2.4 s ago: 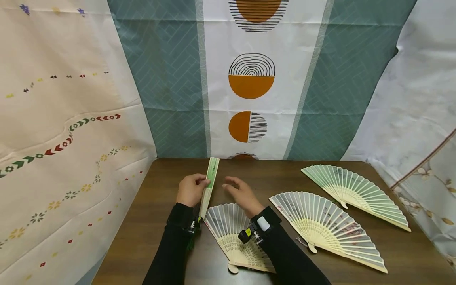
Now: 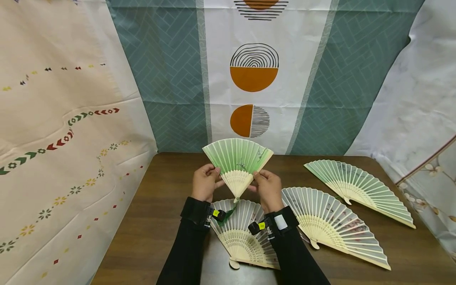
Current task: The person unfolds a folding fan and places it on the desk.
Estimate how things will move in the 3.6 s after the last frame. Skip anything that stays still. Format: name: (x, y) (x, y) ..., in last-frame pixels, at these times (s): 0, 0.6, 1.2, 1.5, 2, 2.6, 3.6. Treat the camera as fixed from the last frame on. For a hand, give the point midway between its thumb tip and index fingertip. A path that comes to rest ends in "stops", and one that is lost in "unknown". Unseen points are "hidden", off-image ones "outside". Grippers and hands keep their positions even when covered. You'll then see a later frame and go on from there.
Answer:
green folding fan with tassel: (237, 165) (239, 157) (240, 150) (240, 148) (240, 145) (206, 152) (193, 174)
left hand: (218, 170) (213, 166) (210, 164) (208, 164) (208, 163) (174, 177) (159, 192)
right hand: (251, 173) (258, 170) (264, 168) (266, 168) (268, 168) (235, 164) (221, 174)

